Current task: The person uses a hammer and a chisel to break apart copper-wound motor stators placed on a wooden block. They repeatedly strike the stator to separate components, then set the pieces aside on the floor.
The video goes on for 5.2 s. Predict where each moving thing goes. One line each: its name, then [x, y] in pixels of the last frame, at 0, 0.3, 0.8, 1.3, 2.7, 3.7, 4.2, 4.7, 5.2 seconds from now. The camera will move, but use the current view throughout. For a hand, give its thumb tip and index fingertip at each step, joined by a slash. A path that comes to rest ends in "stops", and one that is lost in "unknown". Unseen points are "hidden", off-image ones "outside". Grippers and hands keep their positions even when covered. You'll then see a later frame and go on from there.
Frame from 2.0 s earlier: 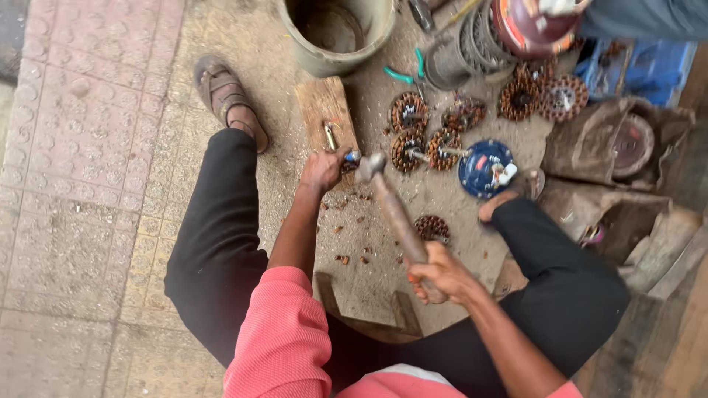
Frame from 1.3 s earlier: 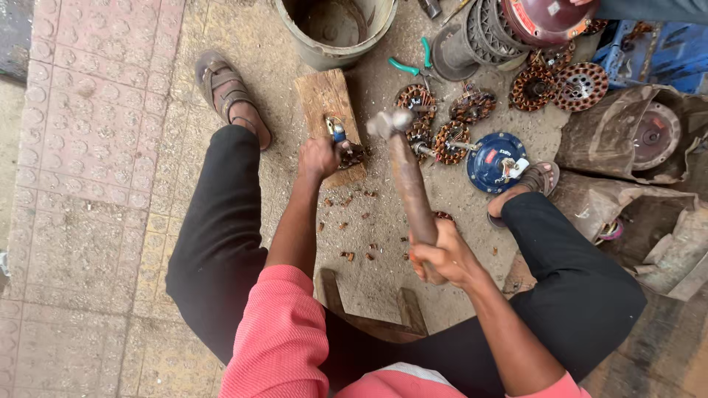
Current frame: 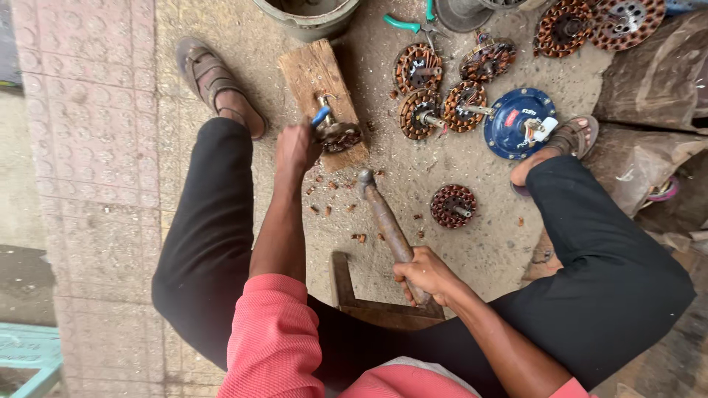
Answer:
wooden-handled ball-peen hammer: [391, 230] [395, 225] [388, 226] [392, 222] [394, 169] [397, 229] [392, 217] [391, 213] [442, 168]
blue-handled chisel: [320, 117] [322, 116] [319, 115] [321, 118] [345, 137] [333, 123] [313, 115] [319, 120] [331, 138]
left hand: [315, 142]/[309, 136] [322, 140]/[321, 138] [335, 136]/[320, 128] [334, 124]/[329, 126] [339, 144]/[344, 128] [321, 141]/[318, 134] [324, 131]/[321, 134] [329, 130]/[329, 128] [326, 145]/[333, 128]
right hand: [396, 274]/[403, 274] [398, 268]/[404, 272] [393, 270]/[401, 270] [397, 263]/[402, 266] [415, 258]/[423, 249] [400, 260]/[404, 265] [395, 254]/[400, 260] [392, 251]/[397, 257] [433, 262]/[433, 255]

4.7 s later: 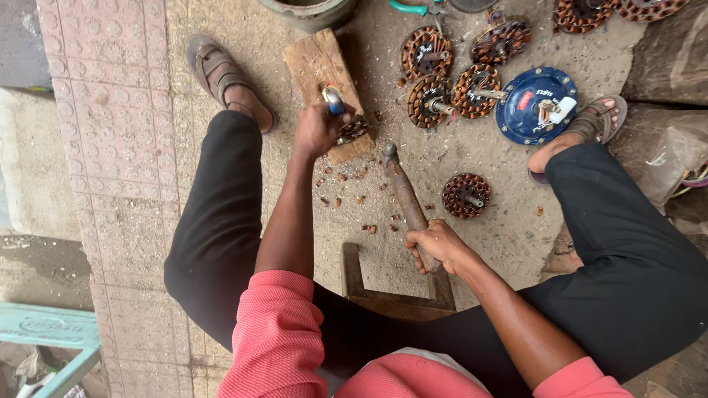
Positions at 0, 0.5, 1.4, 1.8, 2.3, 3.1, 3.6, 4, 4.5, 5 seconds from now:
wooden-handled ball-peen hammer: [407, 201] [457, 158] [424, 196] [440, 173] [591, 160] [390, 173] [409, 167] [408, 166] [399, 162] [461, 122]
blue-handled chisel: [334, 105] [347, 123] [337, 104] [344, 116] [348, 126] [332, 113] [333, 108] [304, 111] [329, 118] [357, 121]
left hand: [344, 115]/[345, 113] [341, 130]/[349, 113] [346, 110]/[343, 110] [345, 115]/[344, 108] [344, 128]/[347, 120] [330, 120]/[335, 109] [330, 115]/[335, 112] [324, 115]/[328, 107] [332, 123]/[334, 125] [338, 127]/[348, 121]
right hand: [408, 240]/[412, 247] [444, 257]/[445, 250] [423, 250]/[428, 250] [435, 259]/[439, 252] [447, 233]/[448, 223] [411, 239]/[415, 236] [415, 243]/[417, 236] [415, 246]/[417, 238] [415, 248]/[417, 239] [430, 253]/[430, 237]

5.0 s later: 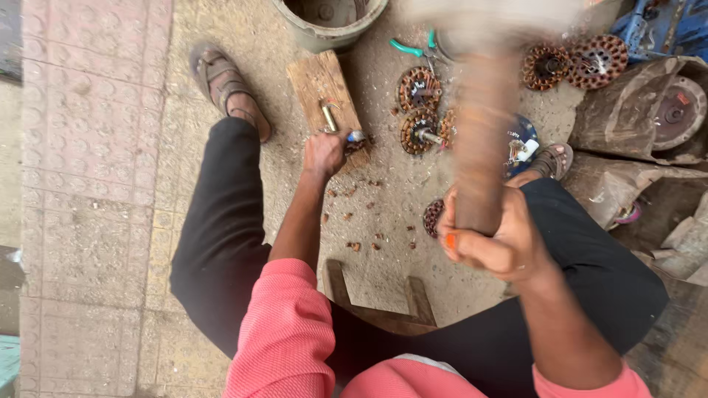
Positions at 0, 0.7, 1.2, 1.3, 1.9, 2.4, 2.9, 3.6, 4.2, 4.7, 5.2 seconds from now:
wooden-handled ball-peen hammer: [483, 127] [391, 184] [410, 223] [403, 238] [387, 230] [390, 227] [385, 223] [397, 172] [404, 222] [414, 220] [434, 167]
blue-handled chisel: [353, 137] [345, 145] [338, 123] [338, 125] [312, 130] [329, 118] [336, 113] [348, 130] [343, 133] [339, 115] [349, 133]
left hand: [335, 141]/[344, 137] [334, 137]/[342, 133] [330, 133]/[334, 127] [330, 135]/[334, 124] [319, 148]/[311, 136] [329, 121]/[334, 116] [348, 119]/[344, 117] [346, 141]/[353, 126] [340, 142]/[340, 135] [349, 125]/[348, 126] [347, 134]/[343, 136]
right hand: [453, 238]/[451, 225] [395, 227]/[402, 227] [417, 273]/[419, 270] [411, 283]/[410, 274] [398, 271]/[405, 271] [399, 269]/[405, 264] [398, 269]/[404, 266] [397, 226]/[401, 223] [416, 266]/[421, 260] [419, 262]/[421, 265] [424, 229]/[431, 233]

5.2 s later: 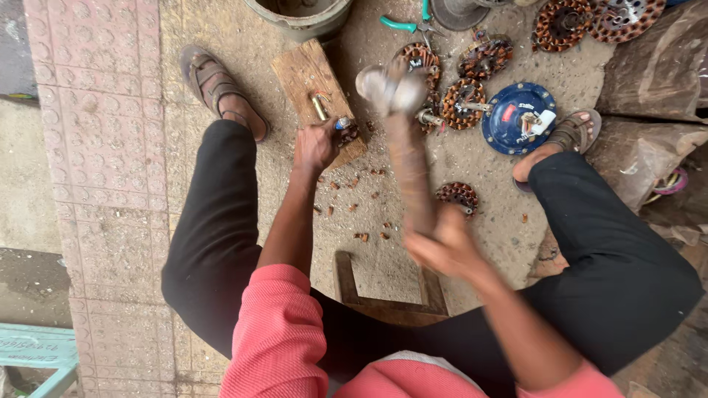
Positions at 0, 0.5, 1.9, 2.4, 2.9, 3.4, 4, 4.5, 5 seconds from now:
wooden-handled ball-peen hammer: [409, 166] [508, 184] [412, 220] [394, 216] [396, 218] [398, 213] [415, 155] [578, 155] [406, 231]
blue-handled chisel: [341, 125] [349, 127] [317, 108] [281, 105] [320, 111] [321, 106] [337, 121] [352, 132] [317, 112]
left hand: [338, 126]/[335, 128] [333, 133]/[344, 120] [325, 112]/[323, 118] [306, 123]/[292, 117] [326, 118]/[330, 120] [337, 115]/[330, 114] [337, 129]/[338, 113] [347, 142]/[348, 122] [330, 118]/[319, 111]
right hand: [401, 233]/[409, 237] [405, 231]/[409, 219] [417, 268]/[418, 262] [403, 255]/[411, 259] [402, 256]/[409, 260] [403, 253]/[409, 257] [435, 253]/[434, 245] [426, 236]/[431, 222] [410, 268]/[414, 267]

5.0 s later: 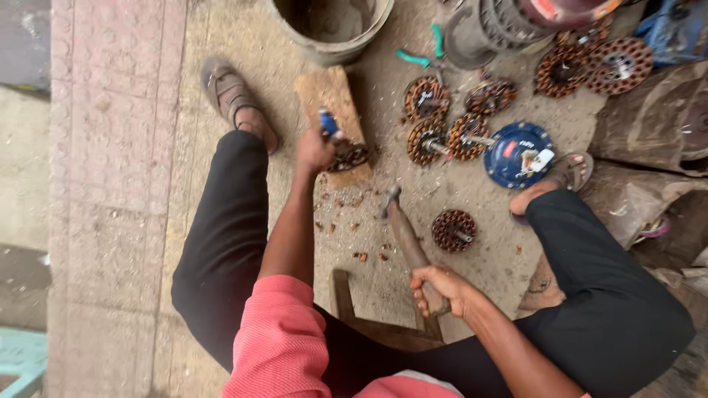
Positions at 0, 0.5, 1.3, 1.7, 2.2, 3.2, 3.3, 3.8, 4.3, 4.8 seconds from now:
wooden-handled ball-peen hammer: [409, 245] [465, 173] [406, 217] [416, 181] [418, 172] [452, 139] [450, 149] [416, 161] [379, 171] [407, 205]
blue-handled chisel: [327, 124] [346, 133] [356, 144] [339, 133] [318, 116] [335, 136] [336, 140] [336, 124] [338, 135] [332, 129]
left hand: [340, 131]/[329, 123] [344, 138]/[344, 134] [351, 149]/[356, 134] [338, 140]/[338, 125] [325, 126]/[325, 123] [334, 148]/[331, 140] [336, 149]/[334, 139] [337, 138]/[337, 135] [339, 136]/[335, 130] [336, 132]/[333, 128]
right hand: [412, 282]/[416, 282] [474, 279]/[469, 269] [392, 255]/[393, 253] [395, 236]/[402, 236] [430, 251]/[434, 242] [438, 253]/[437, 244] [411, 241]/[415, 240] [428, 249]/[426, 242] [390, 216]/[396, 212] [419, 267]/[422, 261]

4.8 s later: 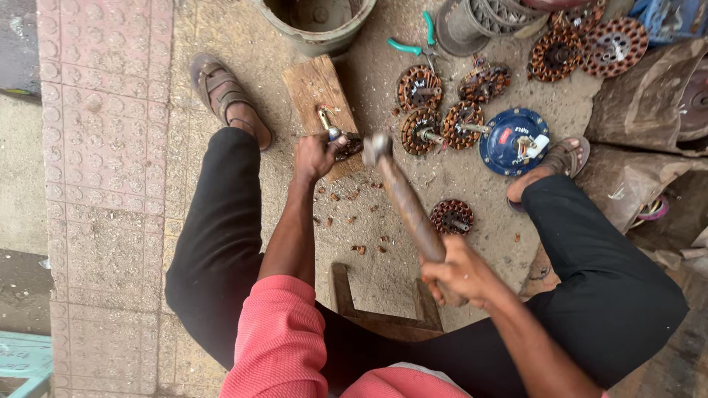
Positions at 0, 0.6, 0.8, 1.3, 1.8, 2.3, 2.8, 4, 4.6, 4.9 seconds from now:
wooden-handled ball-peen hammer: [409, 210] [382, 243] [376, 238] [365, 247] [358, 257] [360, 258] [351, 233] [374, 222] [382, 237] [389, 236]
blue-handled chisel: [332, 135] [294, 126] [282, 111] [317, 128] [352, 138] [353, 170] [428, 185] [509, 58] [346, 174] [341, 164]
dark copper-wound stator with shaft: [347, 147] [347, 147] [347, 147] [341, 148] [443, 175] [398, 184] [425, 147] stops
orange copper-wound stator: [554, 55] [554, 55] [554, 55] [554, 55] [554, 55] [554, 55] [554, 55] [563, 51] [339, 162] [333, 163]
left hand: [336, 138]/[333, 134] [305, 126]/[301, 145] [290, 109]/[298, 124] [317, 141]/[307, 128] [376, 156]/[361, 150] [379, 167]/[371, 166] [432, 186]/[420, 176] [490, 59]/[474, 62] [342, 174]/[331, 175] [328, 155]/[319, 163]
right hand: [423, 272]/[426, 266] [397, 286]/[400, 282] [392, 285]/[402, 286] [392, 282]/[394, 274] [389, 281]/[387, 280] [382, 283]/[385, 280] [375, 279]/[373, 267] [435, 238]/[436, 231] [404, 264]/[408, 256] [407, 265]/[414, 253]

